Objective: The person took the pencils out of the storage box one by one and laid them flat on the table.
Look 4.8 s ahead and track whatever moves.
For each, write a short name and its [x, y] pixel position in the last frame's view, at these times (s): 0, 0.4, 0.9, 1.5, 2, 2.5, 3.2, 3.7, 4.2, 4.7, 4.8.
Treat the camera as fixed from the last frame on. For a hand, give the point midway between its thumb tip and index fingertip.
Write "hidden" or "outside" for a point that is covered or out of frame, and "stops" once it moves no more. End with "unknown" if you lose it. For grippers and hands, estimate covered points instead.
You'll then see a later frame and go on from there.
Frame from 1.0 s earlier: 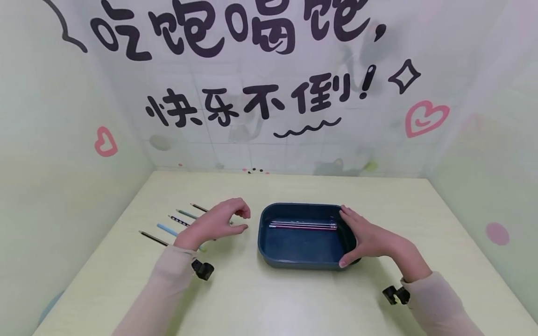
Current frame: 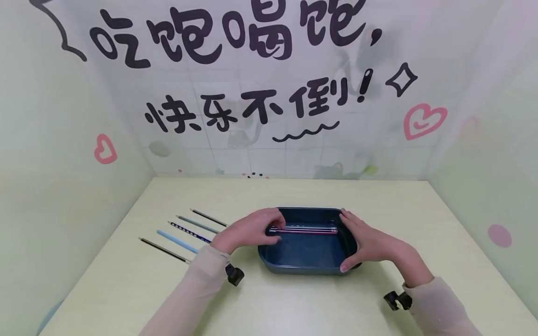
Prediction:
red pencil: [303, 232] [303, 232] [303, 232] [303, 232] [305, 232] [303, 247] [309, 236] [299, 227] [267, 226] [215, 234] [208, 237]
left hand: [274, 234] [284, 234] [289, 238] [295, 237] [292, 236] [287, 242] [293, 234] [281, 225] [250, 222] [204, 234] [195, 236]

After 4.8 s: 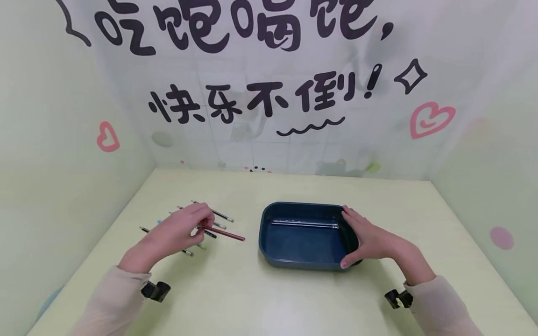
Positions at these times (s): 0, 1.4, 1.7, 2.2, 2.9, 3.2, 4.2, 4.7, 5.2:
red pencil: [211, 230] [195, 283] [174, 275] [156, 257] [153, 250] stops
left hand: [197, 228] [185, 284] [164, 275] [146, 259] [145, 249] [147, 249] [198, 221] [240, 212] [266, 210]

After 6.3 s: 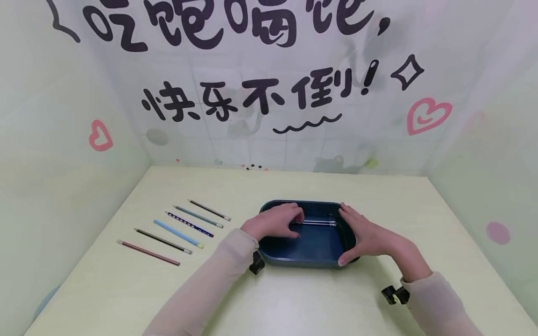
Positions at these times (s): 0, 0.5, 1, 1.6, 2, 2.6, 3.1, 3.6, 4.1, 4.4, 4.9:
dark navy pencil with white eraser: [306, 222] [306, 222] [303, 228] [303, 242] [308, 236] [305, 228] [295, 222] [272, 206] [249, 197] [238, 190] [227, 189]
left hand: [293, 229] [291, 227] [286, 227] [283, 236] [287, 231] [287, 224] [278, 215] [256, 202] [236, 194] [227, 190] [215, 190]

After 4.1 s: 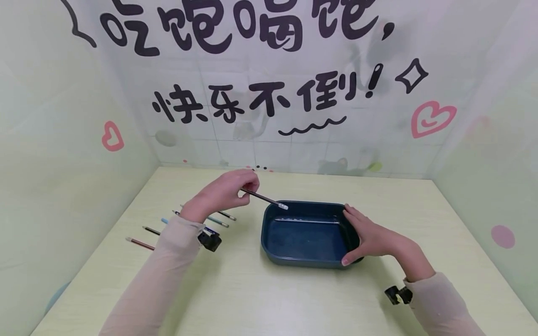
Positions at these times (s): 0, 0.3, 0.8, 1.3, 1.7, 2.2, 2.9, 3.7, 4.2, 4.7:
dark navy pencil with white eraser: [256, 195] [245, 188] [235, 187] [235, 198] [233, 204] [238, 205] stops
gray-blue pencil with white eraser: [308, 221] [308, 221] [308, 221] [308, 221] [308, 221] [308, 221] [308, 221] [308, 221] [308, 221] [309, 232]
left hand: [242, 193] [233, 189] [222, 190] [217, 197] [216, 201] [216, 204] [234, 199] [290, 218] [293, 225] [286, 228]

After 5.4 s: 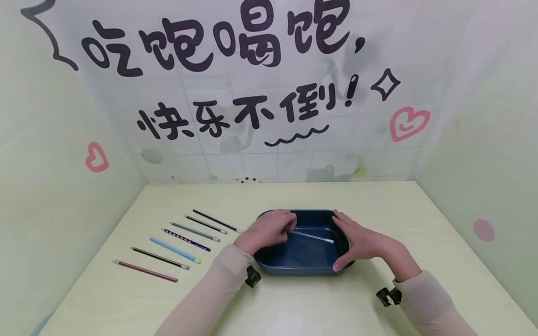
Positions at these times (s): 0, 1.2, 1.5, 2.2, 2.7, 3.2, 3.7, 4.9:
gray-blue pencil with white eraser: [303, 233] [272, 221] [253, 221] [228, 213] [224, 209] [224, 210] [226, 215] [230, 218]
left hand: [278, 230] [249, 218] [233, 219] [207, 212] [204, 207] [206, 208] [208, 210] [212, 213]

